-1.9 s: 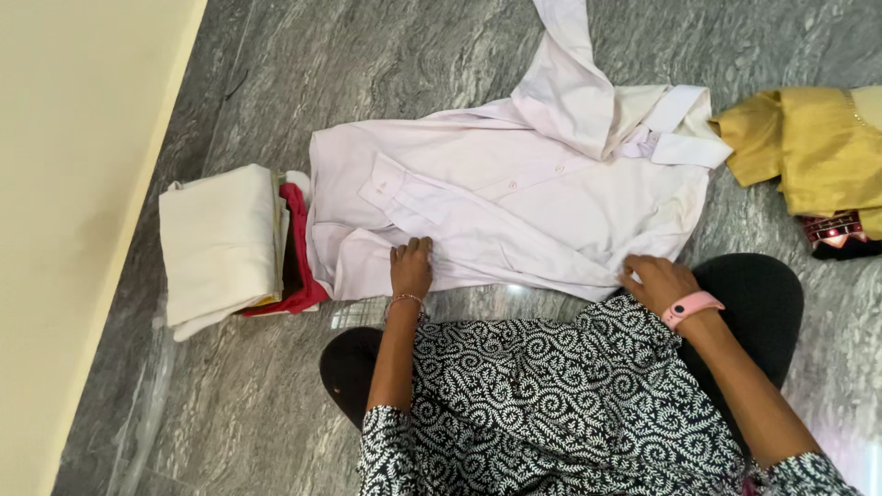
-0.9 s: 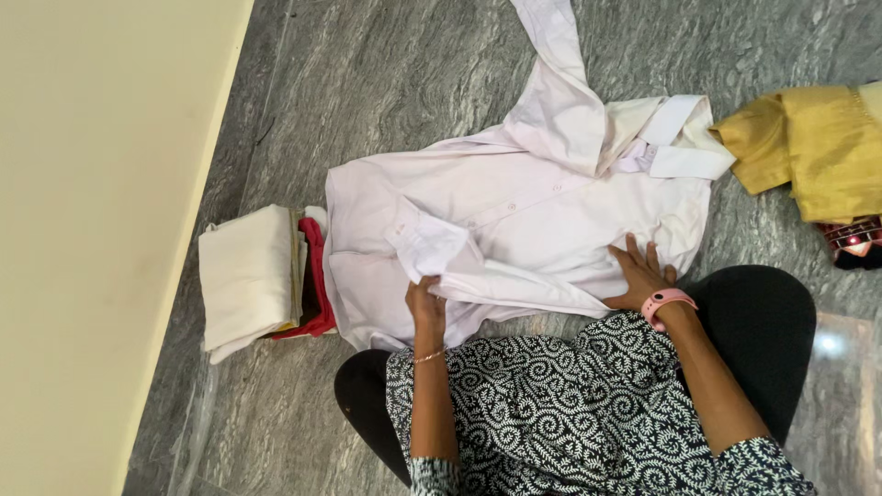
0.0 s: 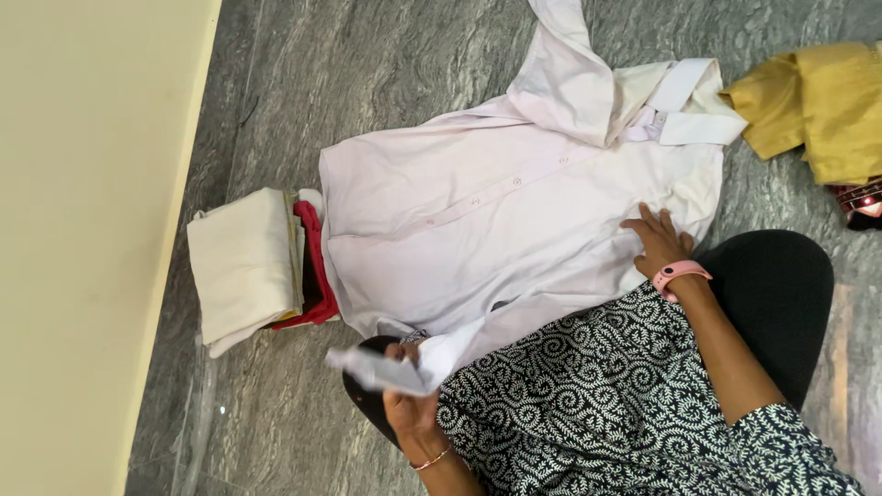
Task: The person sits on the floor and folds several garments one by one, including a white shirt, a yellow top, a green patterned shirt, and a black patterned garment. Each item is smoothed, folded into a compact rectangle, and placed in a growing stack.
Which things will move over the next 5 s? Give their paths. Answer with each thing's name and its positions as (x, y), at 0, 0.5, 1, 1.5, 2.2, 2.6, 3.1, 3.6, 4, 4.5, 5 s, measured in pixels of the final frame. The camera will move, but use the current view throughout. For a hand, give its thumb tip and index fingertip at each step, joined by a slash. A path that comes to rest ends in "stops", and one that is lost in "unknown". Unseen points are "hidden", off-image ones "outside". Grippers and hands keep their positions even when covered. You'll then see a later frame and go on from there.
white long-sleeved shirt: (517, 214) (525, 203) (521, 216) (523, 209) (501, 214) (489, 204) (506, 208) (507, 206) (508, 203) (503, 194) (516, 191)
left hand: (409, 362)/(404, 340) (343, 355)/(329, 339) (390, 300)/(381, 294) (418, 293)/(378, 317) (412, 288)/(390, 295) (405, 279)/(398, 280) (416, 257)/(404, 270) (390, 195)/(381, 188) (411, 288)/(399, 286) (401, 322)/(380, 327) (401, 306)/(387, 304)
right hand: (640, 262)/(624, 225) (667, 247)/(660, 235) (633, 239)/(647, 220) (643, 241)/(643, 232) (685, 220)/(676, 217) (640, 262)/(616, 262) (618, 278)/(608, 242) (647, 244)/(672, 198) (652, 231)/(690, 194) (679, 216)/(726, 197) (681, 206)/(689, 209)

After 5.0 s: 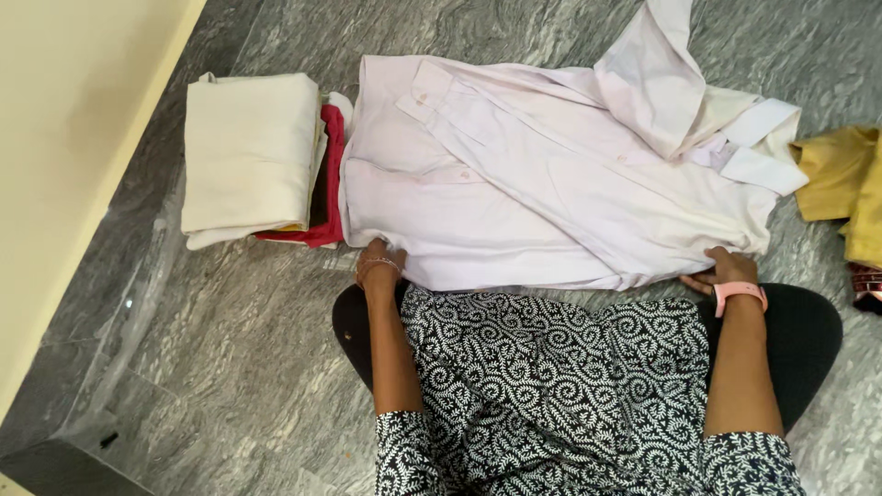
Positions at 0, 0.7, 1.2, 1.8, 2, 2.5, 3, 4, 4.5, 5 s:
white long-sleeved shirt: (562, 179) (593, 202) (589, 194) (590, 197) (590, 198) (588, 200) (549, 193) (535, 195) (521, 192) (536, 193)
left hand: (401, 256)/(384, 248) (381, 272)/(332, 252) (390, 242)/(364, 240) (435, 241)/(422, 209) (456, 243)/(442, 217) (463, 254)/(419, 218) (410, 233)/(377, 216) (466, 242)/(436, 207) (471, 255)/(437, 212) (467, 279)/(438, 209)
right hand: (707, 248)/(708, 254) (761, 264)/(762, 261) (755, 240)/(763, 231) (693, 254)/(749, 229) (662, 250)/(707, 210) (667, 246)/(722, 229) (684, 246)/(699, 219) (694, 240)/(696, 218) (685, 230)/(693, 208) (694, 242)/(707, 224)

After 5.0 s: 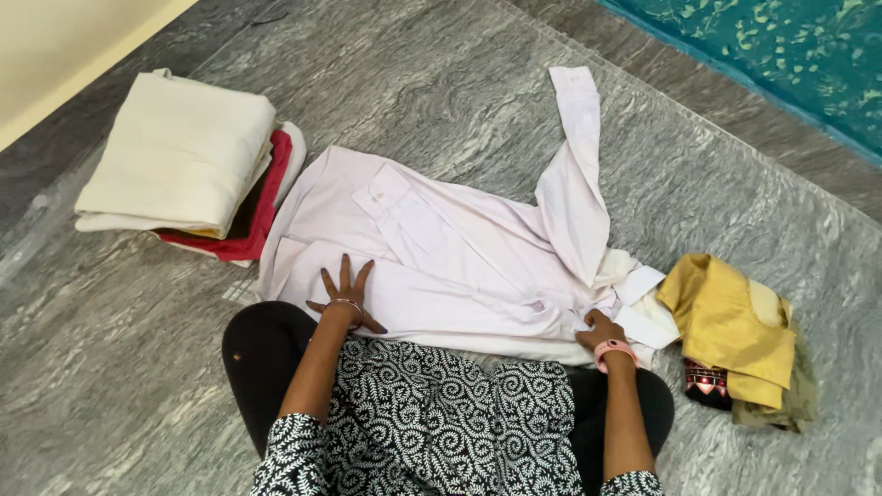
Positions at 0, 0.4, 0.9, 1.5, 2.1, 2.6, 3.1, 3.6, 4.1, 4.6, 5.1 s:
white long-sleeved shirt: (462, 269) (453, 290) (490, 281) (457, 282) (476, 293) (482, 296) (482, 304) (468, 294) (455, 295) (462, 296) (469, 297)
left hand: (384, 336)/(371, 263) (426, 256)/(393, 233) (570, 204)/(541, 206) (586, 185)/(582, 176) (442, 219)/(449, 216) (341, 264)/(350, 256) (349, 281)/(353, 291) (322, 266)/(277, 266) (298, 283)/(260, 276) (375, 225)/(377, 189) (377, 218)/(381, 191)
right hand: (579, 337)/(589, 324) (552, 325)/(550, 306) (534, 289)/(548, 264) (512, 283)/(533, 260) (558, 265)/(553, 269) (569, 269)/(562, 273) (615, 284)/(594, 276) (581, 279)/(577, 274) (606, 316)/(624, 308) (571, 276)/(575, 249) (554, 275)/(549, 247)

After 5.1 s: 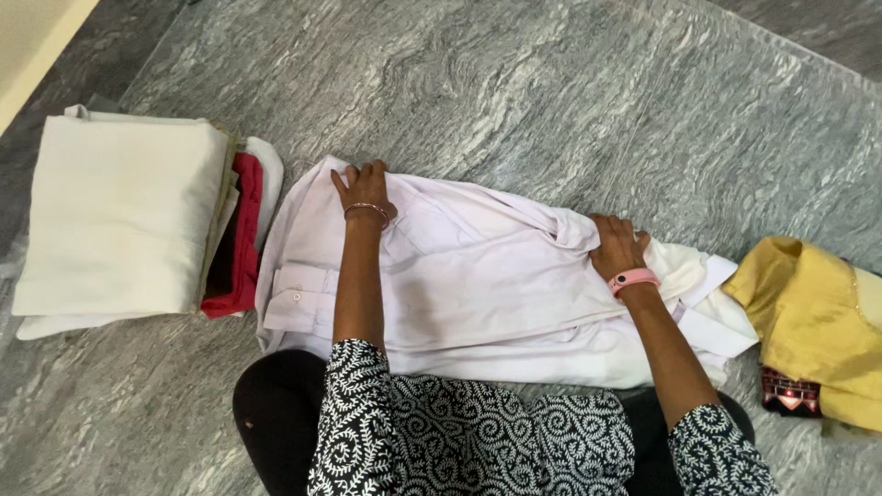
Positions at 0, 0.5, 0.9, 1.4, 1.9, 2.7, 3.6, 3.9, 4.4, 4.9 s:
white long-sleeved shirt: (499, 287) (514, 309) (505, 317) (527, 314) (522, 321) (538, 307) (558, 317) (552, 312) (568, 326) (582, 323)
thin pink ribbon: hidden hidden (348, 271) (348, 271) (348, 271) (348, 271) (348, 271) (348, 271) (348, 271) (506, 256)
left hand: (382, 206)/(382, 172) (341, 298)/(335, 282) (355, 281)/(344, 260) (405, 302)/(355, 251) (373, 284)/(298, 260) (343, 292)/(312, 284) (340, 295)/(319, 288) (342, 297)/(316, 285) (479, 327)/(462, 301) (467, 259)/(451, 234)
right hand: (598, 248)/(592, 215) (618, 318)/(611, 288) (606, 315)/(609, 284) (465, 302)/(493, 259) (622, 325)/(655, 301) (483, 353)/(498, 313) (395, 369)/(409, 315) (391, 374)/(408, 319) (395, 364)/(418, 316) (394, 389)/(405, 361)

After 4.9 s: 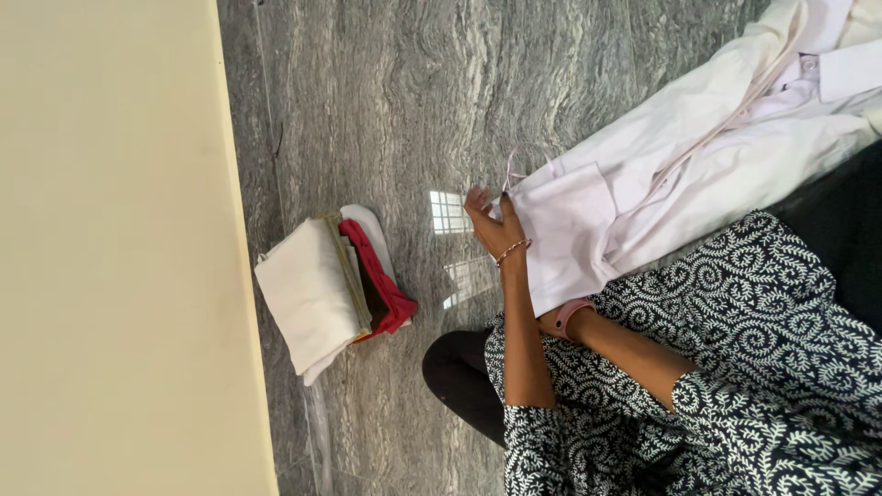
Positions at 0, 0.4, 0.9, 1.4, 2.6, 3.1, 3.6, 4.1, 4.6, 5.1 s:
white long-sleeved shirt: (689, 165) (685, 176) (688, 169) (662, 172) (644, 188) (676, 163) (679, 159) (663, 180) (672, 166) (684, 158)
thin pink ribbon: (511, 172) (479, 210) (330, 356) (269, 305) stops
left hand: (503, 192)/(477, 182) (449, 211)/(444, 205) (425, 290)/(401, 287) (558, 294)/(514, 243) (552, 275)/(497, 237) (528, 282)/(489, 237) (523, 265)/(487, 242) (555, 292)/(503, 243) (566, 301)/(496, 248) (527, 262)/(505, 251)
right hand: (527, 330)/(528, 303) (526, 326)/(531, 311) (538, 316)/(545, 308) (638, 247)/(641, 221) (548, 263)/(556, 208) (564, 239)/(571, 186) (553, 205)/(567, 155) (551, 285)/(551, 233) (580, 264)/(589, 202) (572, 239)/(590, 180)

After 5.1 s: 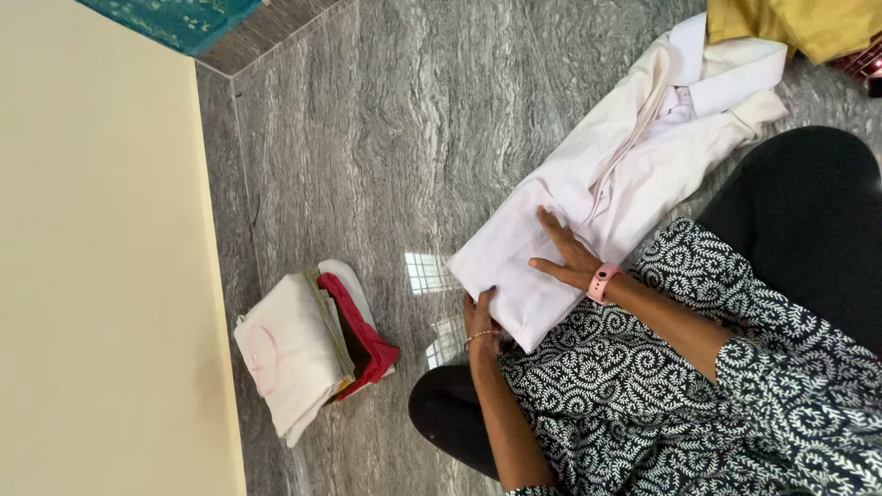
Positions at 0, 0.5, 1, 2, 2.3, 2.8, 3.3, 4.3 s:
white long-sleeved shirt: (613, 186) (558, 222) (565, 218) (548, 220) (541, 225) (551, 225) (538, 231) (539, 280)
left hand: (495, 293)/(476, 287) (519, 326)/(502, 309) (535, 253)/(512, 252) (582, 246)/(513, 205) (556, 260)/(491, 224) (574, 317)/(504, 275) (536, 300)/(542, 296) (577, 335)/(577, 320)
right hand: (532, 265)/(539, 212) (528, 272)/(506, 281) (550, 268)/(529, 275) (554, 285)/(543, 291) (583, 277)/(575, 280) (533, 286)/(517, 250) (535, 281)/(517, 253) (536, 265)/(530, 284)

